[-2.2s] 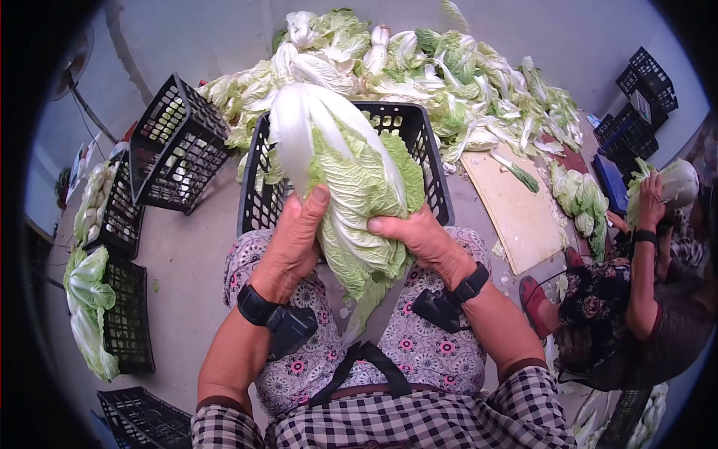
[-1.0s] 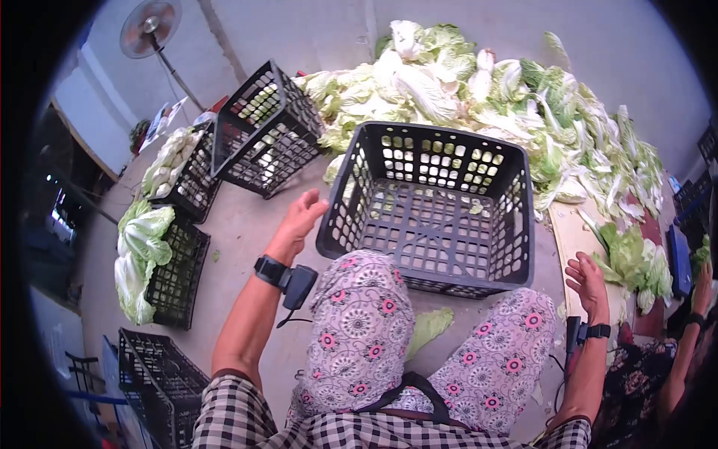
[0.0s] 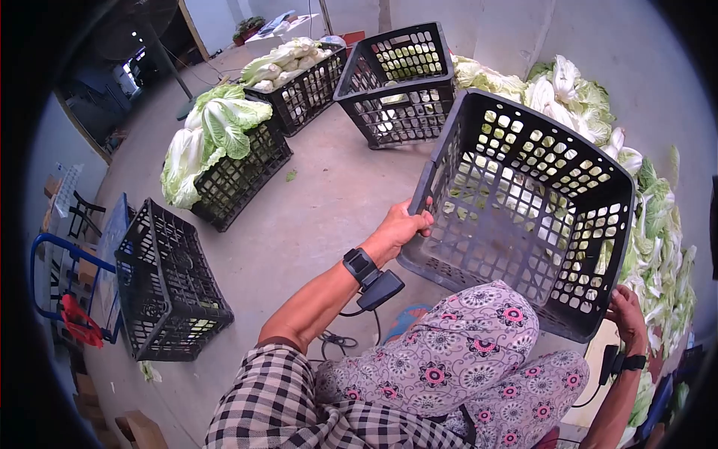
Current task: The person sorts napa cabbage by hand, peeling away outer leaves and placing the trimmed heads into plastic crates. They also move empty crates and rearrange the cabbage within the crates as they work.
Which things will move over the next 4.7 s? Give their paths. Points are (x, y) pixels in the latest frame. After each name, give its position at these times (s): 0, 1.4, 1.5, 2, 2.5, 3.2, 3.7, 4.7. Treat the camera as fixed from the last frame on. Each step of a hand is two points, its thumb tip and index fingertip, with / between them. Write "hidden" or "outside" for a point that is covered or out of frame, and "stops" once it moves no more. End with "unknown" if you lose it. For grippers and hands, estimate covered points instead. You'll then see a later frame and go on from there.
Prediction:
empty black plastic crate: (518, 216) (345, 224) (329, 230) (325, 230) (318, 216) (121, 227) (108, 285) (157, 203)
pale loose-leaved napa cabbage: (483, 173) (483, 173) (483, 173) (483, 173) (483, 173) (483, 173) (483, 173) (498, 170)
left hand: (427, 222)/(431, 203) (265, 299)/(262, 280) (259, 299)/(256, 286) (244, 277)/(250, 276) (247, 261)/(242, 243) (76, 314)/(70, 303) (85, 329)/(93, 332) (475, 174)/(479, 151)
right hand: (614, 289)/(606, 285) (567, 275)/(565, 258) (567, 276)/(564, 260) (563, 273)/(560, 256) (554, 271)/(551, 251) (561, 259)/(557, 243) (568, 271)/(562, 258) (577, 286)/(577, 282)

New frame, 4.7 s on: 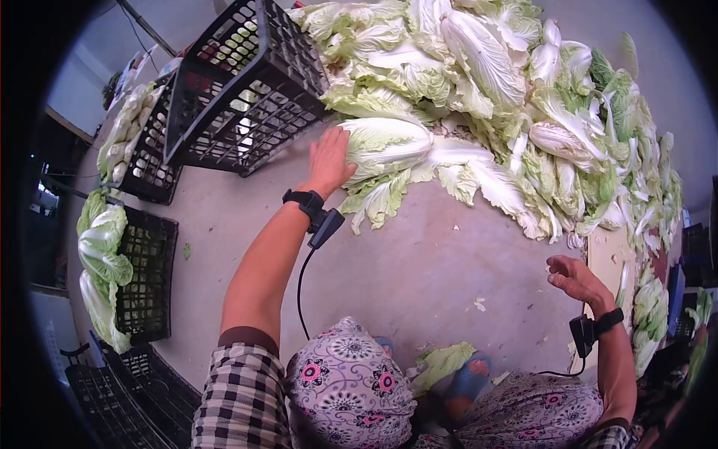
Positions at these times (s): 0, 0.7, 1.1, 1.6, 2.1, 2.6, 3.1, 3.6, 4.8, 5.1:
pale loose-leaved napa cabbage: (384, 146) (396, 147) (435, 164) (476, 253) (493, 261) (471, 293) (479, 276) (609, 183) hidden hidden
left hand: (354, 166)/(346, 132) (385, 163)/(377, 151) (406, 121)/(433, 137) (462, 223)/(470, 239) (456, 244)/(460, 234) (451, 243)/(460, 228) (461, 231)/(464, 237) (468, 235)/(466, 210) (230, 138)/(205, 107) (200, 185)/(178, 164)
right hand: (552, 281)/(551, 264) (543, 274)/(544, 261) (546, 250)/(566, 188) (565, 249)/(562, 214) (566, 277)/(570, 234) (563, 276)/(562, 243) (512, 301)/(519, 246) (656, 167)/(653, 149) (564, 250)/(567, 223) (564, 245)/(565, 216)

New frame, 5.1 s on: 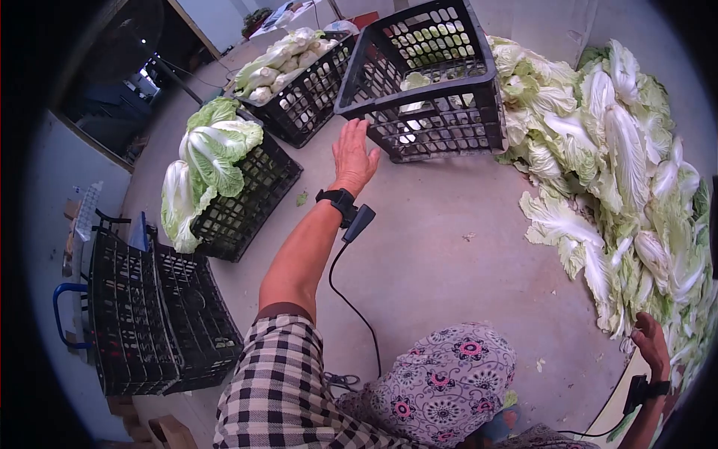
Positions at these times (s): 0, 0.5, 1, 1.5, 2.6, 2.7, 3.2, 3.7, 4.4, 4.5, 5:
black crate full of cabbages: (241, 193) (241, 194) (242, 190) (256, 216) (270, 252) (272, 247) (291, 272) (323, 264) (318, 260) (314, 259) (282, 265)
left hand: (375, 151)/(364, 121) (207, 223)/(195, 216) (203, 227)/(197, 218) (243, 237)/(238, 228) (214, 306)/(204, 287) (212, 300)/(203, 282) (267, 309)/(250, 298) (349, 308)/(332, 280) (327, 321)/(315, 314) (326, 319)/(315, 313) (250, 331)/(246, 318)
right hand: (635, 334)/(640, 315) (622, 374)/(627, 354) (615, 381)/(621, 361) (615, 397)/(626, 374) (624, 405)/(637, 378) (625, 403)/(638, 376) (621, 395)/(632, 366) (621, 391)/(632, 360) (600, 392)/(609, 344) (596, 387)/(605, 340) (376, 311)/(361, 285)

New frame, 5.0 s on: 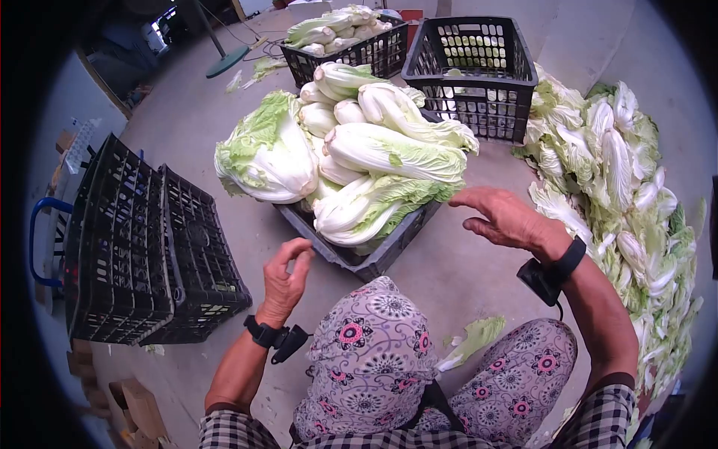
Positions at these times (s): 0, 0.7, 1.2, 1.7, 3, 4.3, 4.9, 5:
black crate full of cabbages: (365, 185) (367, 186) (412, 200) (535, 252) (588, 277) stops
left hand: (308, 256)/(305, 241) (283, 207)/(298, 209) (323, 233)/(333, 231) (454, 274)/(457, 263) (481, 252)/(479, 247) (356, 360)/(353, 351) (387, 341)/(391, 327) (415, 300)/(422, 282)
right hand: (469, 225)/(457, 203) (406, 234)/(407, 231) (464, 260)/(467, 257) (562, 331)/(563, 330) (563, 436)/(564, 427) outside outside (560, 441)/(560, 435)

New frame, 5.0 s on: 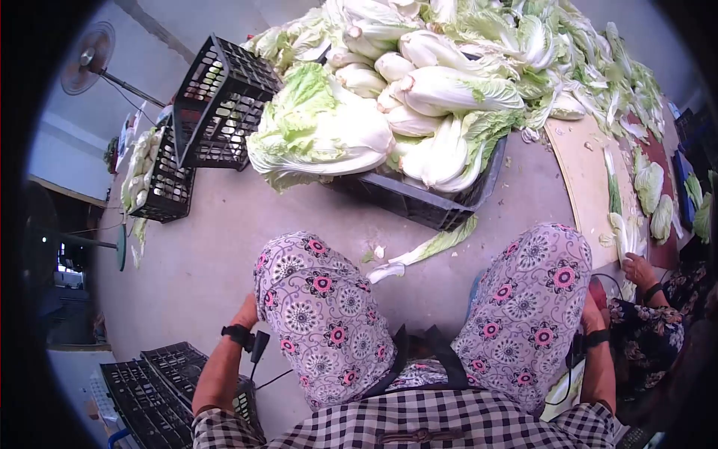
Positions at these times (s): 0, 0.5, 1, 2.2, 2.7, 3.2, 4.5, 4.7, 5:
black crate full of cabbages: (409, 140) (409, 140) (409, 140) (409, 140) (409, 140) (411, 125) (388, 137) (390, 135) (389, 131)
broad leafy napa cabbage: (320, 129) (335, 127) (308, 117) (612, 145) (627, 197) (612, 163) stops
long napa cabbage: (458, 91) (458, 91) (458, 91) (458, 91) (458, 91) (458, 91) (446, 89) (454, 68) outside
left hand: (280, 295)/(279, 279) (344, 172)/(380, 101) (324, 125)/(315, 68) (507, 67)/(475, 40) (365, 153)/(361, 140) (362, 188)/(368, 162) (367, 190)/(376, 174) stops
right hand: (563, 285)/(561, 277) (582, 157)/(575, 135) (487, 133)/(472, 97) (648, 169)/(629, 137) (637, 216)/(631, 206) (606, 213)/(612, 214) (463, 111)/(446, 65) (471, 91)/(466, 46) (521, 20)/outside

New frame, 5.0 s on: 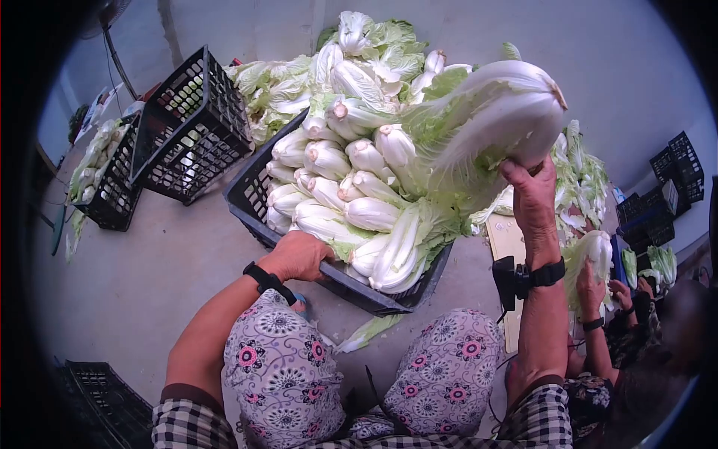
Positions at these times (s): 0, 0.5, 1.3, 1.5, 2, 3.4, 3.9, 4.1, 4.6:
black crate full of cabbages: (342, 213) (354, 214) (360, 217) (345, 221) stops
long napa cabbage: (488, 129) (554, 228) hidden hidden hidden (542, 277) stops
curved white-stalked napa cabbage: (409, 245) (409, 245) (409, 245) (409, 245) (409, 245) (413, 203) (489, 279) (466, 295) (467, 251)
left hand: (320, 276)/(327, 261) (324, 277)/(330, 262) (325, 280)/(332, 261) (356, 264)/(351, 230) (334, 262)/(333, 243) (402, 185)/(400, 173) (461, 312)/(450, 223) (481, 323)/(481, 237) (462, 252)/(481, 191)
right hand: (503, 164)/(514, 131) (592, 237)/(571, 209) unknown

